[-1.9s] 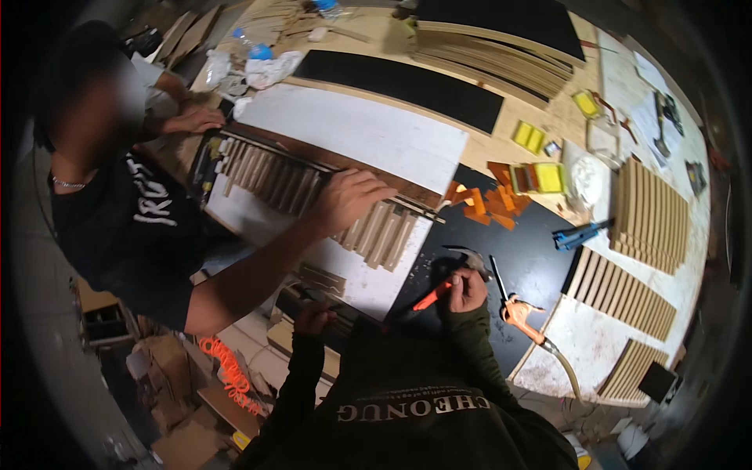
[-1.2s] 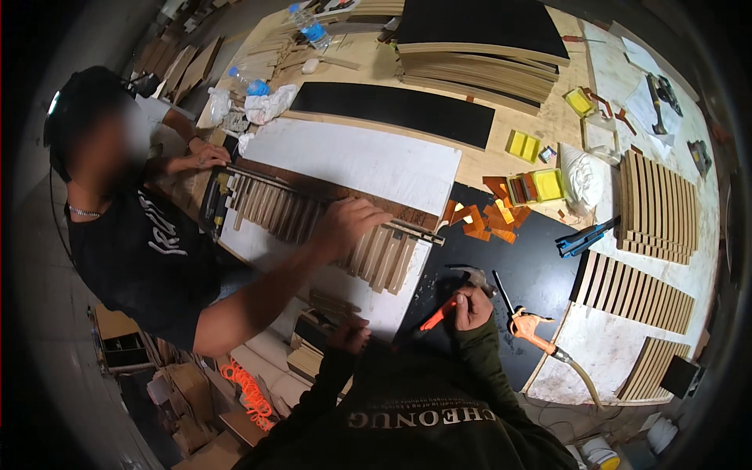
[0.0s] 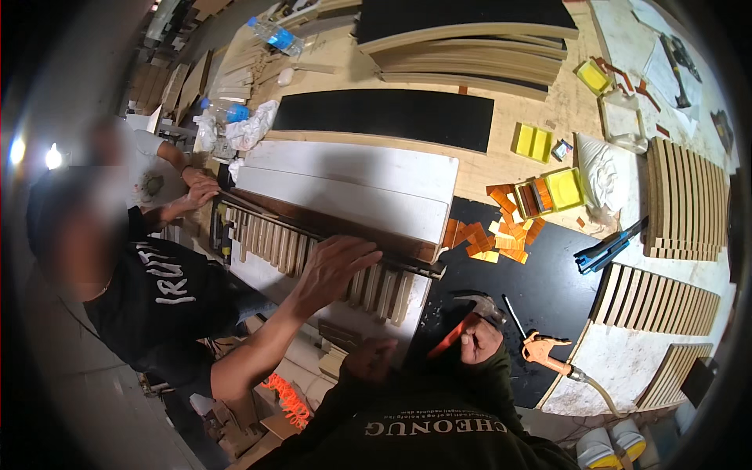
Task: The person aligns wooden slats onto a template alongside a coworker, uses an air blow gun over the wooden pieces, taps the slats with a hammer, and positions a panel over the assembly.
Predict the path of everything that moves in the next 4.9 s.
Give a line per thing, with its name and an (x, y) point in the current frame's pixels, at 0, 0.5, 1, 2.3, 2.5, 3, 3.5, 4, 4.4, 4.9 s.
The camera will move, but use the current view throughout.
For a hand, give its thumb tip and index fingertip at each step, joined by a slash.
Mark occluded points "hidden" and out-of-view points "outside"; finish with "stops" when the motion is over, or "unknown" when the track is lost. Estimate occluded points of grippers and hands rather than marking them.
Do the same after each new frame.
left hand: (387, 351)/(391, 343) (383, 359)/(385, 353) (347, 342)/(348, 334) (441, 351)/(442, 328) (444, 352)/(443, 326) (442, 349)/(440, 326) (436, 348)/(435, 327) stops
right hand: (464, 332)/(467, 334) (471, 316)/(472, 321) (470, 316)/(472, 320) (527, 324)/(529, 327) (524, 323)/(526, 326) (473, 338)/(476, 338) stops

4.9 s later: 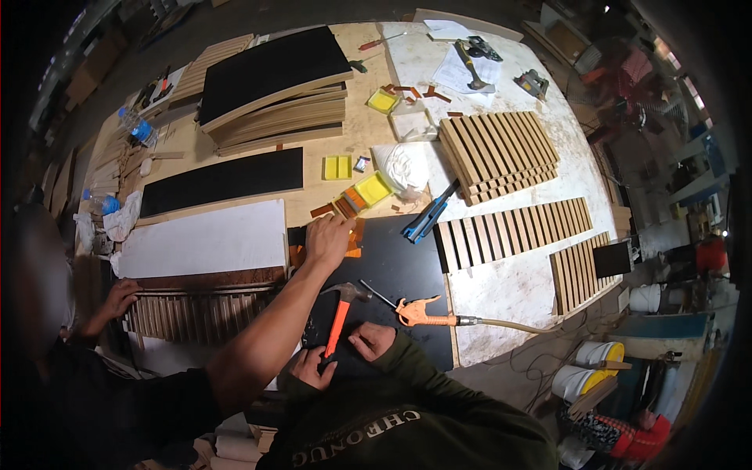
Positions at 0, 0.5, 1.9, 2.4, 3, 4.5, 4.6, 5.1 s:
left hand: (334, 364)/(322, 348) (318, 353)/(315, 352) (326, 352)/(323, 350) (322, 351)/(317, 346) (313, 342)/(312, 333) (335, 316)/(338, 316) (342, 318)/(345, 317) (372, 328)/(373, 327)
right hand: (352, 339)/(357, 338) (352, 338)/(357, 337) (360, 334)/(364, 335) (350, 334)/(353, 332) (336, 332)/(337, 331) (352, 328)/(353, 325) (359, 329)/(359, 327) (392, 354)/(393, 349)

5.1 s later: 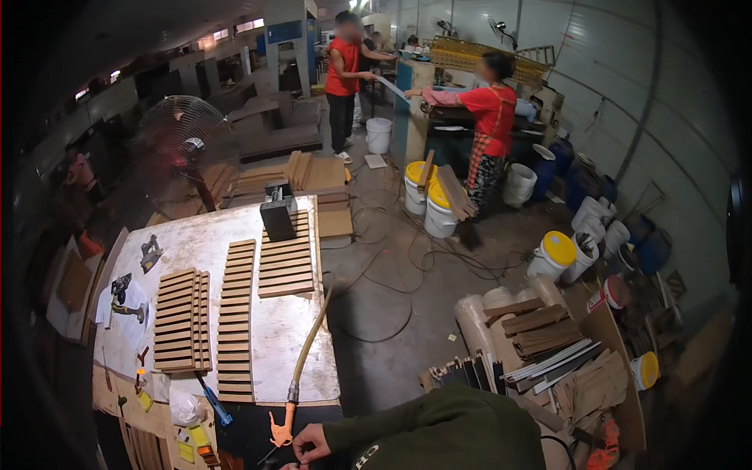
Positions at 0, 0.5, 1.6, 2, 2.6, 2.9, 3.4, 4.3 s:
left hand: (294, 466)/(297, 463) (297, 466)/(301, 463) outside/(305, 467) outside outside outside outside outside
right hand: (304, 460)/(304, 457) (306, 459)/(305, 456) (311, 462)/(310, 460) (310, 466)/(309, 464) (310, 466)/(311, 464) (310, 466)/(311, 465) (311, 469)/(313, 466) outside

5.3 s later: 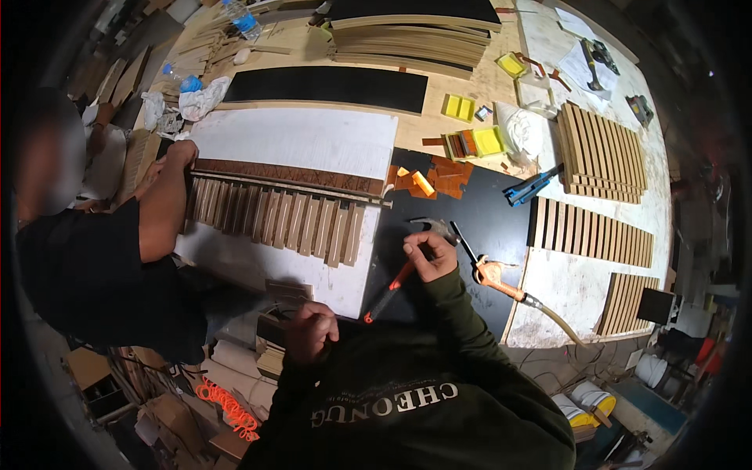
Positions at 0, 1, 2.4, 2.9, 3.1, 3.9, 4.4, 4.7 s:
long narrow black-faced wooden panel: (286, 186) (283, 199) stops
left hand: (325, 321)/(327, 317) (362, 319)/(361, 314) (363, 317)/(361, 312) stops
right hand: (408, 246)/(408, 240) (390, 222)/(395, 209) stops

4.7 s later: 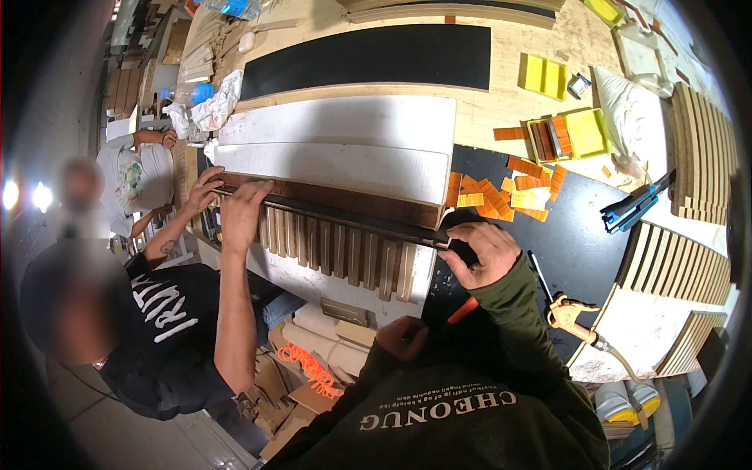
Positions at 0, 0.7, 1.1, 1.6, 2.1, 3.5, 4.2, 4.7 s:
long narrow black-faced wooden panel: (325, 214) (315, 213) (309, 198) (312, 190) (309, 189) (302, 200) (316, 160) (279, 218)
left hand: (425, 332)/(420, 327) (431, 323)/(423, 321) (444, 315)/(436, 312) (444, 320)/(436, 317) (442, 321)/(436, 316) (444, 318)/(437, 312) (458, 308)/(452, 305) (401, 356)/(405, 352)
right hand: (447, 253)/(457, 233) (452, 245)/(462, 227) (460, 223)/(470, 206) (462, 217)/(477, 204) (461, 217)/(474, 197) (448, 223)/(464, 206) (481, 196)/(488, 161) (396, 278)/(376, 256)

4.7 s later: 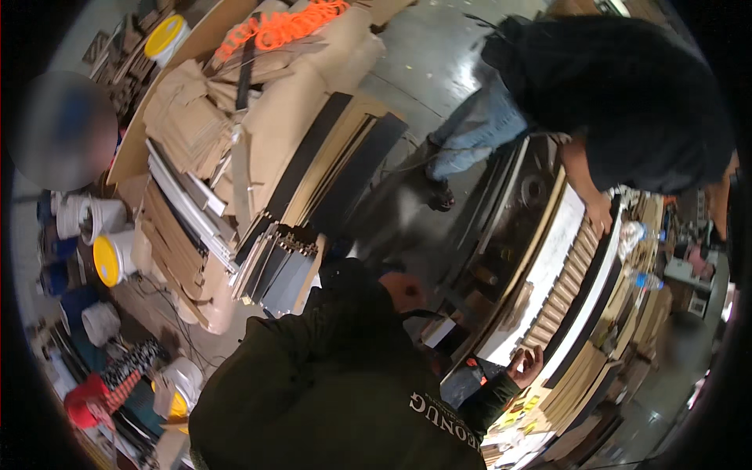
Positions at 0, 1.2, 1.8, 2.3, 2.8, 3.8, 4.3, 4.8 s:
left hand: (422, 302)/(417, 298) (353, 262)/(341, 266) (339, 258)/(344, 259) (335, 268)/(332, 270) (340, 283)/(343, 283) (371, 285)/(365, 282) (342, 286)/(335, 284) (341, 289)/(336, 287)
right hand: (520, 351)/(538, 348) (402, 292)/(403, 281) (391, 290)/(392, 280) (385, 293)/(383, 281) (399, 330)/(403, 317) (443, 353)/(460, 344) (433, 347)/(478, 331) (425, 347)/(463, 331)

